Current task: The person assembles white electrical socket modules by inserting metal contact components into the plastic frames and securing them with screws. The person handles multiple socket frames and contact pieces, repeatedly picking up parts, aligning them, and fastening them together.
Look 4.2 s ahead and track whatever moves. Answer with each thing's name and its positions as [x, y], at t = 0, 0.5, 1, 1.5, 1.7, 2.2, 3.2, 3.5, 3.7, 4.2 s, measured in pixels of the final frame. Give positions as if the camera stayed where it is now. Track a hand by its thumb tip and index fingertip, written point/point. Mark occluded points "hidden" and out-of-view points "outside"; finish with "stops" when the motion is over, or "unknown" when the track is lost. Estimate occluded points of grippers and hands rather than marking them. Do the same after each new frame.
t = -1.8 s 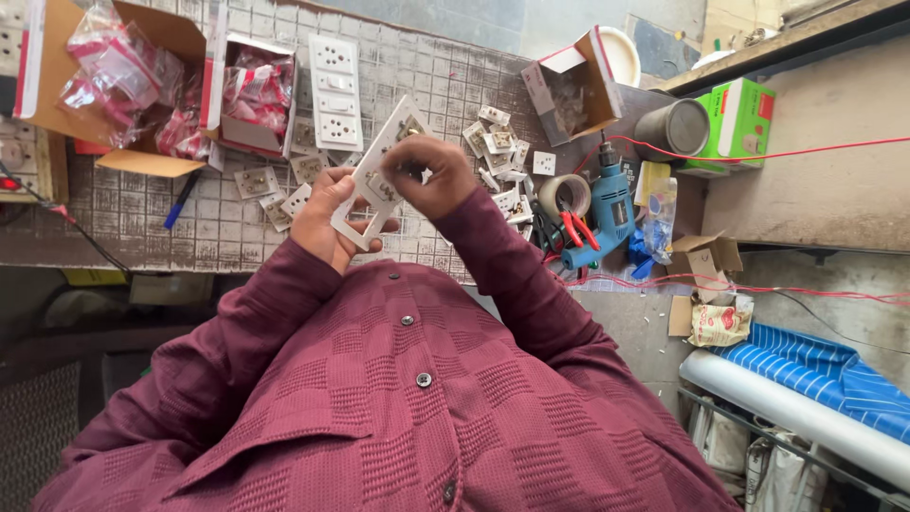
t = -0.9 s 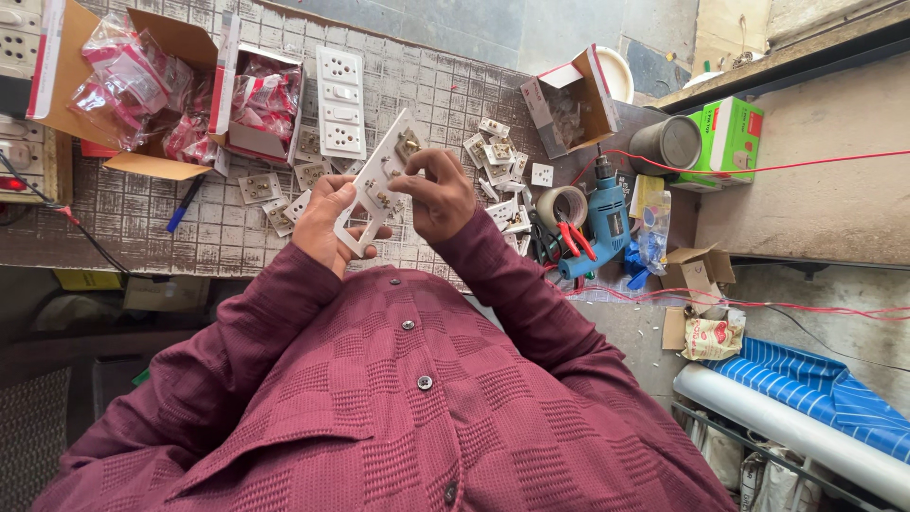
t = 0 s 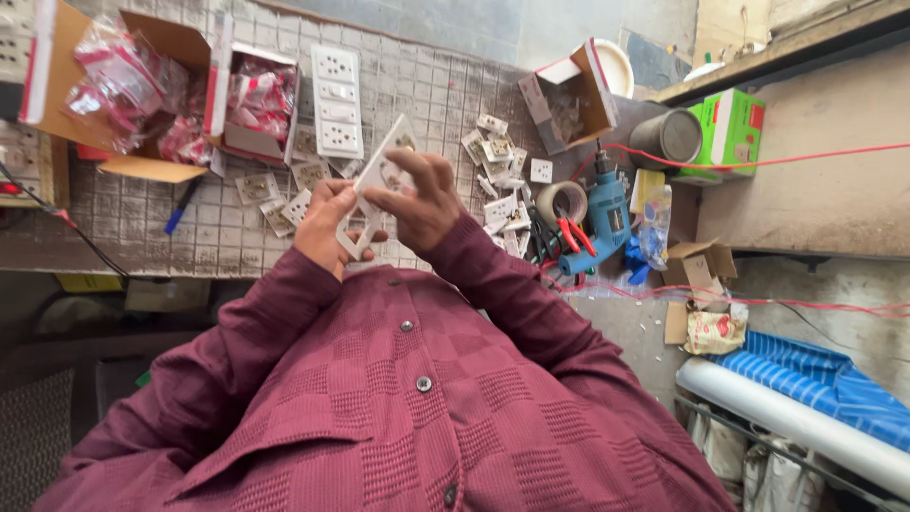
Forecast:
white switchboard plate with two switches: [375, 185] [362, 147] [358, 193] [360, 178] [353, 174] [361, 170] [383, 161] [380, 155] [383, 160] [348, 153]
white square socket module: hidden hidden hidden [477, 189] [463, 191] [454, 189] [385, 214] [381, 207] [383, 213] [353, 204]
left hand: [346, 193]/[356, 188] [362, 219]/[340, 156] [338, 201]/[342, 193] [344, 200]/[341, 182] [341, 200]/[338, 181] [347, 197]/[344, 175] [370, 195]/[366, 165] [374, 211]/[360, 165] [371, 214]/[362, 173] [341, 203]/[329, 164]
right hand: [395, 176]/[379, 187] [481, 162]/[465, 153] [477, 167]/[502, 146] [480, 178]/[471, 170] [460, 186]/[463, 164] [459, 183]/[460, 171] [396, 207]/[407, 189] [397, 211]/[402, 197] [431, 193]/[426, 189] [420, 196]/[422, 192]

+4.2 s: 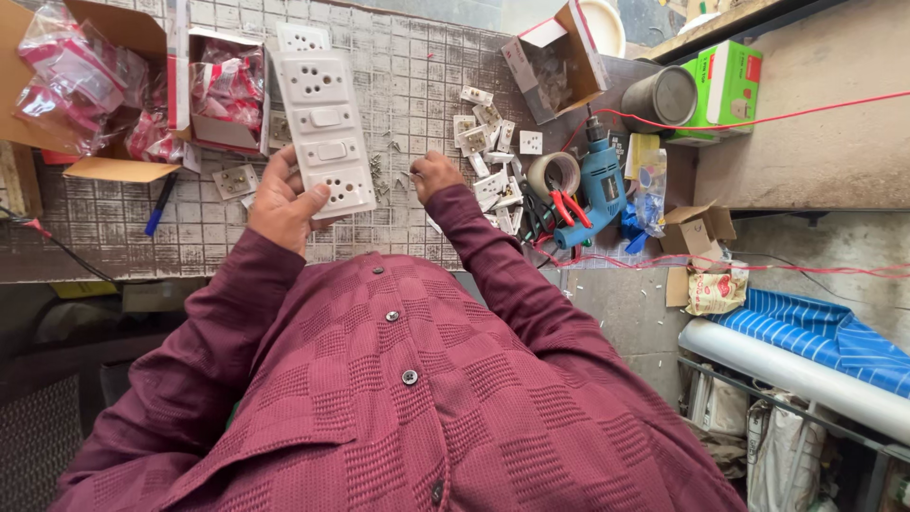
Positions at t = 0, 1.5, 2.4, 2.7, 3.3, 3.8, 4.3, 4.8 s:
white switchboard plate with two switches: [328, 134] [339, 129] [360, 136] [361, 138] [373, 153] [391, 160] [398, 154] [365, 152]
white square socket module: [338, 188] [351, 183] [360, 202] [358, 200] [354, 195] [351, 190] [354, 186] [334, 195]
left hand: [325, 187]/[309, 147] [337, 181]/[324, 145] [345, 178]/[342, 146] [346, 184]/[343, 151] [363, 198]/[359, 160] [358, 199]/[342, 148] [377, 222]/[352, 185] [300, 178]/[311, 181]
right hand: [408, 174]/[410, 170] [432, 160]/[431, 158] [368, 195]/[360, 188] [361, 197]/[361, 187] [365, 202]/[377, 200] [458, 114]/[445, 109] [469, 111]/[456, 108] [444, 95]/[433, 98]

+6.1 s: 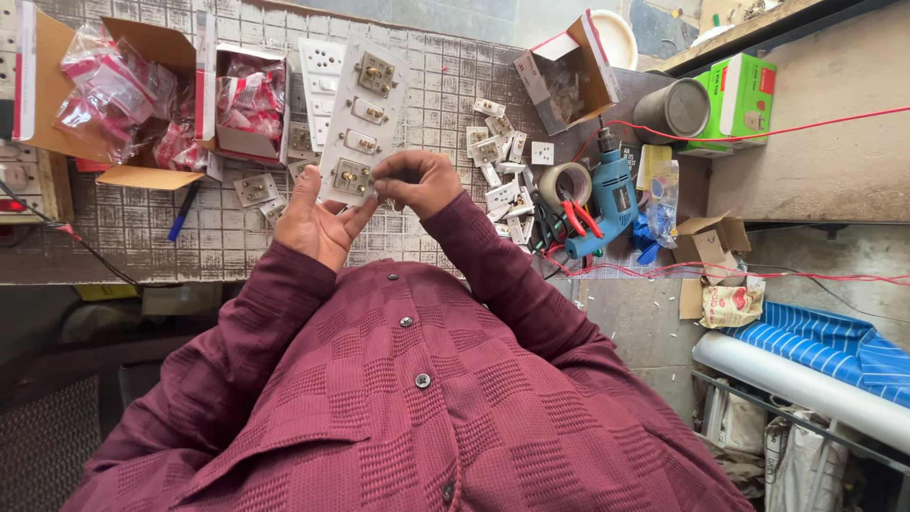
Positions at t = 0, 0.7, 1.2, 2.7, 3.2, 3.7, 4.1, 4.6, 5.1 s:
white switchboard plate with two switches: [364, 127] [359, 118] [360, 116] [383, 148] [390, 161] [392, 164] [386, 165] stops
white square socket module: [351, 176] [347, 174] [348, 172] [370, 192] [374, 204] stops
left hand: [305, 169]/[337, 161] [299, 166]/[341, 162] [299, 164]/[338, 162] [338, 176]/[350, 177] [351, 179]/[358, 190] [348, 182]/[355, 192] [347, 184]/[354, 193] [343, 187]/[354, 188] [343, 188]/[351, 195]
right hand: [377, 186]/[375, 173] [377, 194]/[377, 187] [376, 200]/[385, 188] [402, 175]/[409, 162] [373, 188]/[372, 180] [389, 171]/[377, 184] [390, 168]/[377, 183] [388, 173]/[372, 181] [382, 183]/[370, 187]

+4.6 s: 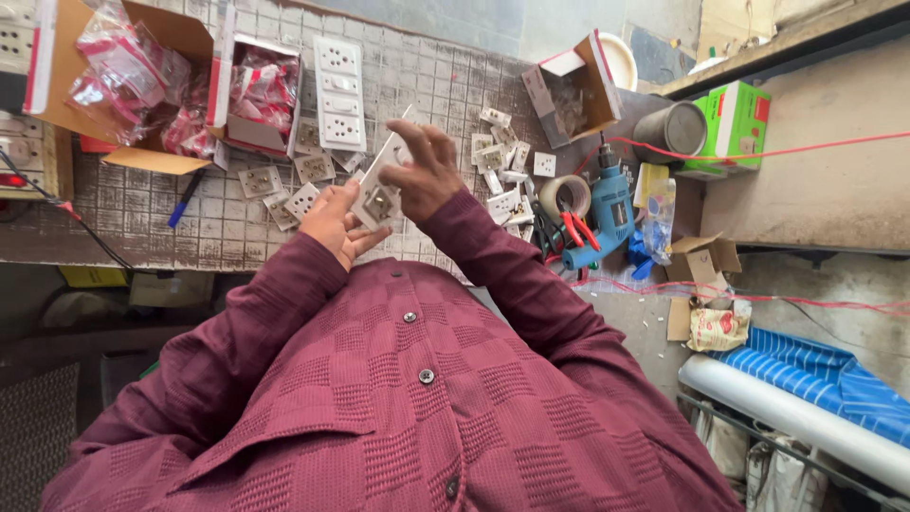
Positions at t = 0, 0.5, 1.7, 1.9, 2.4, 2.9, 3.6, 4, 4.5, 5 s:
white switchboard plate with two switches: [391, 169] [388, 170] [337, 92] [338, 93] [349, 101] stops
white square socket module: [377, 205] [372, 205] [346, 129] [346, 128] [360, 138] stops
stack of white plastic frames: hidden hidden hidden hidden hidden outside outside outside [614, 425] [522, 237]
left hand: [347, 185]/[357, 187] [347, 186]/[354, 194] [337, 231]/[308, 204] [342, 227]/[320, 202] [341, 225]/[328, 203] [386, 248]/[390, 232] outside outside [557, 424]/[565, 382] [526, 253]/[514, 214]
right hand: [392, 174]/[377, 181] [386, 183]/[375, 186] [340, 83]/[342, 66] [346, 72]/[346, 74] [387, 156]/[388, 147] [531, 410]/[534, 405] outside outside [567, 450]/[582, 426] [515, 264]/[530, 232]

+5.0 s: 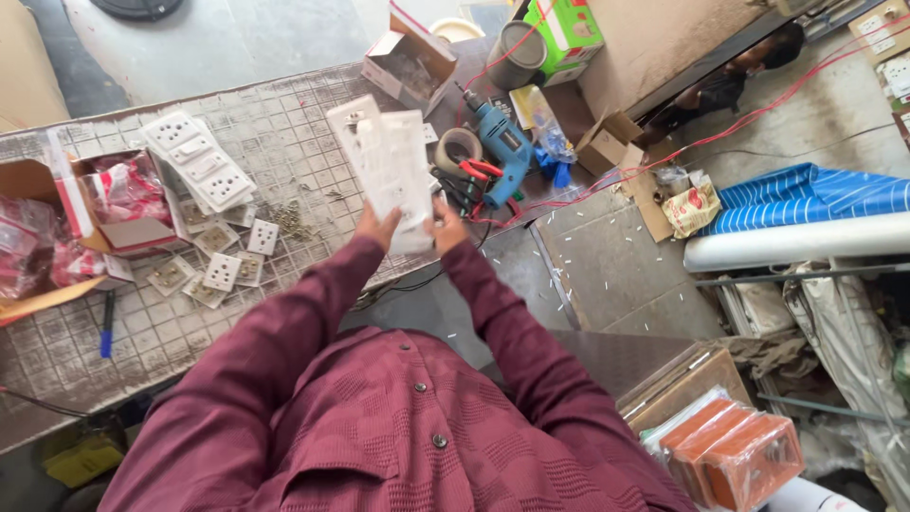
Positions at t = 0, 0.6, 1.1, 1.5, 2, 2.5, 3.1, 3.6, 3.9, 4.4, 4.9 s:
stack of white plastic frames: [395, 176] [398, 151] [388, 127] stops
long white slotted frame: [358, 149] [330, 173] [307, 191] [293, 211] [189, 264] [237, 269] [277, 263] [276, 259] [265, 249] [264, 233] [259, 220]
white square socket module: [263, 238] [263, 238] [263, 238] [263, 238] [263, 238] [295, 219] [340, 193] [304, 202] [285, 187] [311, 183] [298, 164]
left hand: [412, 192]/[385, 166] [341, 219]/[342, 219] [240, 234]/[249, 198] [276, 253]/[217, 175] [162, 218]/[160, 207] [207, 225]/[211, 208] [273, 211]/[285, 209] [270, 200]/[277, 212] [251, 191]/[260, 197] [255, 206]/[272, 204] [264, 165]/[270, 164]
right hand: [412, 209]/[410, 175] [435, 177]/[443, 161] [387, 147]/[342, 168] [353, 177]/[341, 174] [296, 190]/[289, 189] [256, 217]/[255, 209] [330, 165]/[310, 151] [287, 162]/[270, 148] [285, 207]/[280, 156] [304, 185]/[303, 145] [289, 175]/[286, 126]

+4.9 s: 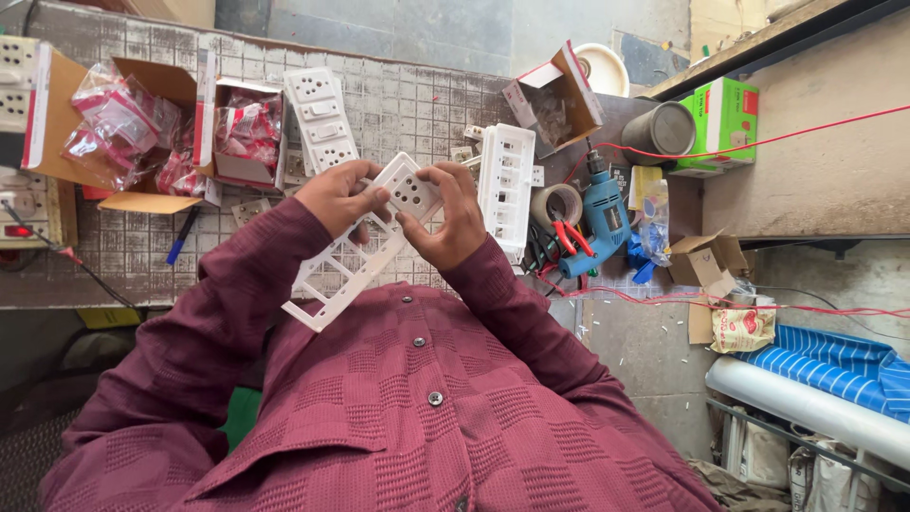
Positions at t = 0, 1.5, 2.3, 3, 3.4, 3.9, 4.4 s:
long white slotted frame: [358, 243] [353, 267] [350, 281] [346, 270] [308, 252] [322, 278] [336, 273]
white square socket module: [411, 193] [409, 228] [400, 242] [393, 228] [343, 197] [359, 226] [376, 224]
left hand: [385, 193]/[389, 187] [392, 216]/[390, 223] [388, 246]/[377, 236] [381, 231]/[373, 222] [325, 205]/[323, 202] [344, 229]/[341, 222] [364, 227]/[358, 218]
right hand: [404, 218]/[423, 175] [422, 214]/[402, 202] [411, 234]/[413, 227] [412, 225]/[427, 207] [446, 184]/[444, 179] [389, 171]/[393, 172] [396, 184]/[400, 178]

